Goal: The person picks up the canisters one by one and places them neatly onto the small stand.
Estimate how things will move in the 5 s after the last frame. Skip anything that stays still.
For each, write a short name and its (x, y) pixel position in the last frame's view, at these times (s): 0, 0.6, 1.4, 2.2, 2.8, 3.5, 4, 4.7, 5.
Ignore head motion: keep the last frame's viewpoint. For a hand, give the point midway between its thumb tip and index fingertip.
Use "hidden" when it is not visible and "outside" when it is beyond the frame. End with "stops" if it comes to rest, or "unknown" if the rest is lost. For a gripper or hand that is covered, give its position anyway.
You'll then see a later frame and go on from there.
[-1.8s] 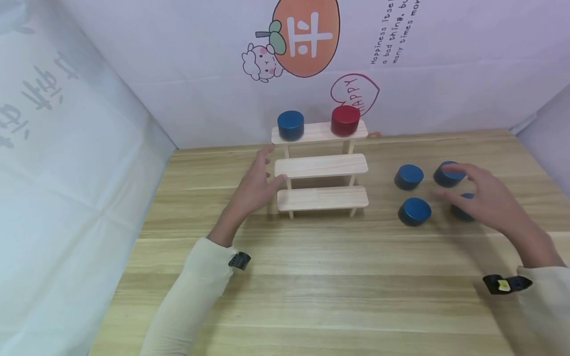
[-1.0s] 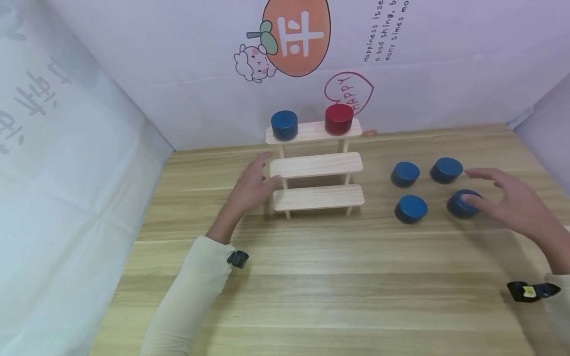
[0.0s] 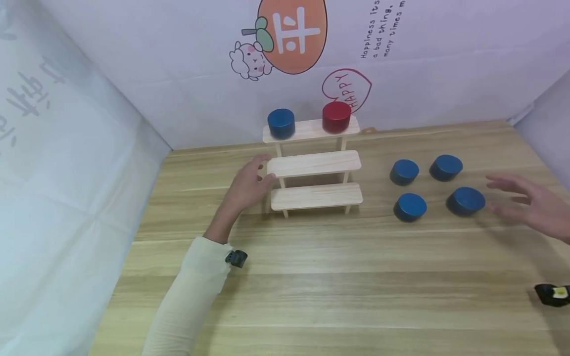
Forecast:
blue round canister: (466, 201) (466, 201) (463, 201) (464, 196) (464, 189) (453, 181) (441, 179) (421, 174) (406, 165)
right hand: (494, 188) (489, 197) (467, 200) (467, 193) (467, 187) (458, 178) (446, 177) (424, 171) (410, 163)

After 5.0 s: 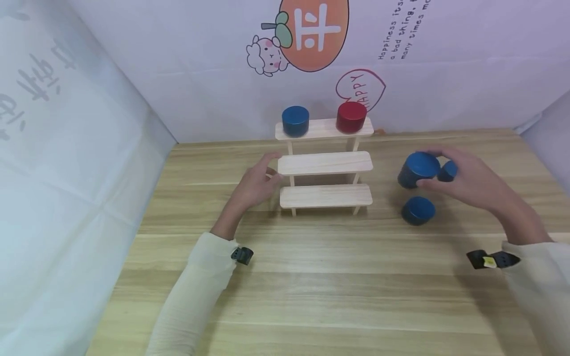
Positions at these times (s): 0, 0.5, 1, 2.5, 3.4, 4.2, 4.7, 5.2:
blue round canister: (421, 168) (402, 162) (386, 163) (342, 161) (315, 160) (302, 158) stops
right hand: (424, 167) (405, 162) (389, 162) (344, 159) (316, 159) (305, 157) stops

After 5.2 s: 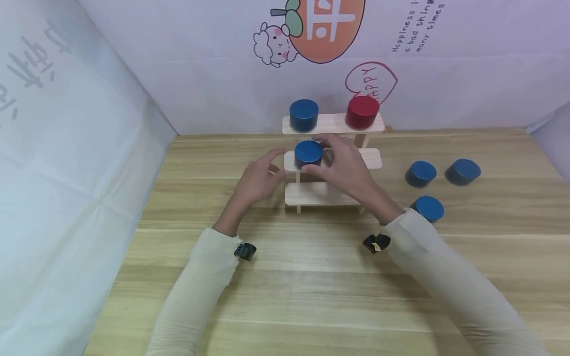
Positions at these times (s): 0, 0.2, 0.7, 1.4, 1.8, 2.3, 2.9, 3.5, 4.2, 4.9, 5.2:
right hand: (313, 153) (316, 154) (346, 154) (382, 154) (407, 158) (429, 176) (442, 188) (460, 201) (456, 207) (438, 207) (434, 209)

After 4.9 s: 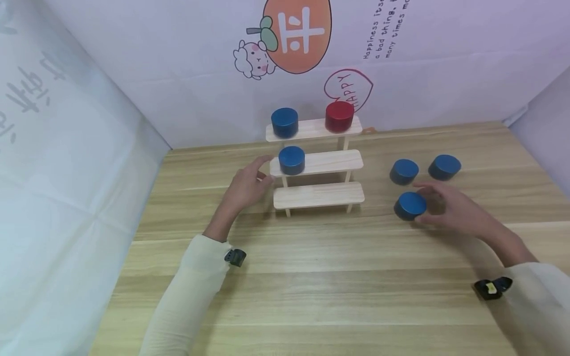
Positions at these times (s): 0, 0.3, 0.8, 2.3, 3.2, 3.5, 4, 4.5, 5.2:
blue round canister: (411, 206) (410, 206) (411, 205) (410, 194) (406, 190) (402, 187) (393, 182) (384, 176) (373, 168)
right hand: (420, 202) (416, 205) (418, 206) (414, 193) (411, 190) (406, 187) (398, 181) (390, 174) (379, 165)

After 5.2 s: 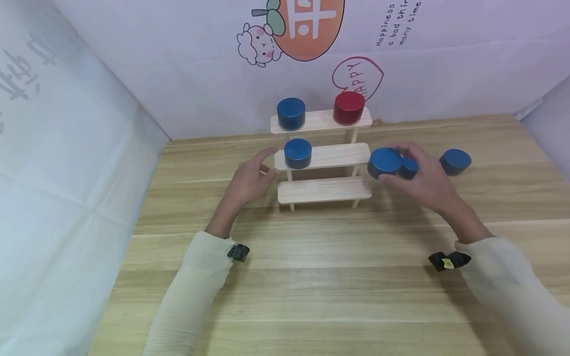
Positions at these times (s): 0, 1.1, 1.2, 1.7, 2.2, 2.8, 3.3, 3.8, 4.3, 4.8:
blue round canister: (385, 163) (371, 153) (370, 152) (362, 149) (355, 147) (351, 149) stops
right hand: (390, 160) (376, 151) (375, 149) (367, 145) (360, 143) (355, 145) (359, 146) (369, 149) (385, 158) (404, 167)

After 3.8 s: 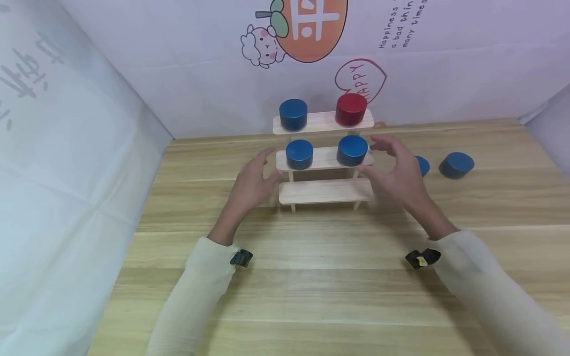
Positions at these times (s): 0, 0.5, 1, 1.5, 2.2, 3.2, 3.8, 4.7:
left hand: (284, 158) (283, 161) (285, 170) (289, 181) (289, 188) stops
right hand: (371, 151) (387, 160) (405, 170) (423, 168) (446, 160) (479, 161) (484, 161) (475, 161)

